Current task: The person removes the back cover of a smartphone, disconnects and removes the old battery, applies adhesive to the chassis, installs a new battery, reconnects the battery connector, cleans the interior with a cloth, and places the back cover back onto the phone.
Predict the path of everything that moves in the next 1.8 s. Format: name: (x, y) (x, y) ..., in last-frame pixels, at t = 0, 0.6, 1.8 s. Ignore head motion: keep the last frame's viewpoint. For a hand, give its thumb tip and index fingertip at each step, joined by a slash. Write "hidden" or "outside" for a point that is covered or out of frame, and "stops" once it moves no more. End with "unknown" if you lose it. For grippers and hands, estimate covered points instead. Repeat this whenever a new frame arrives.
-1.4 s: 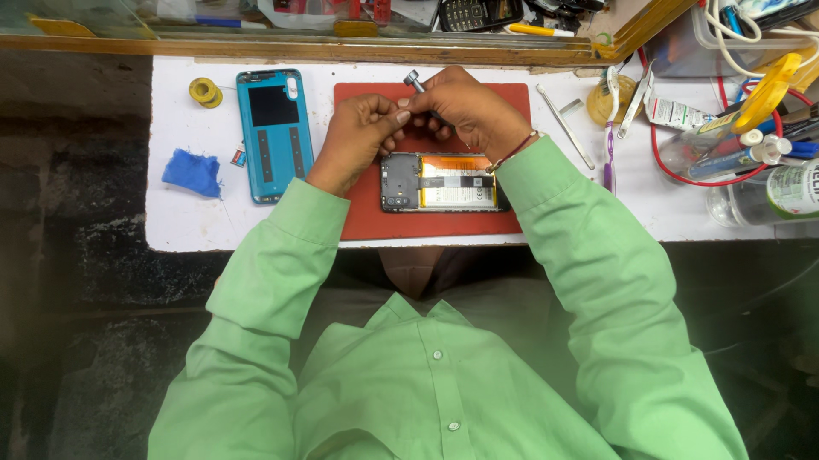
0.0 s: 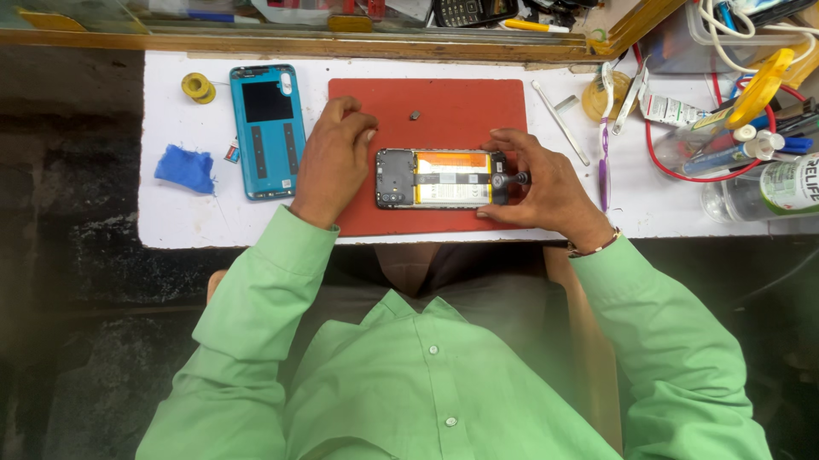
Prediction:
small screwdriver with silver cap: (517, 179) (500, 157) (435, 114)
left hand: (374, 129)/(375, 123) (365, 153)/(366, 146) (373, 129)/(372, 116)
right hand: (482, 215)/(492, 131) (481, 200)/(479, 102) (429, 125)/(416, 110)

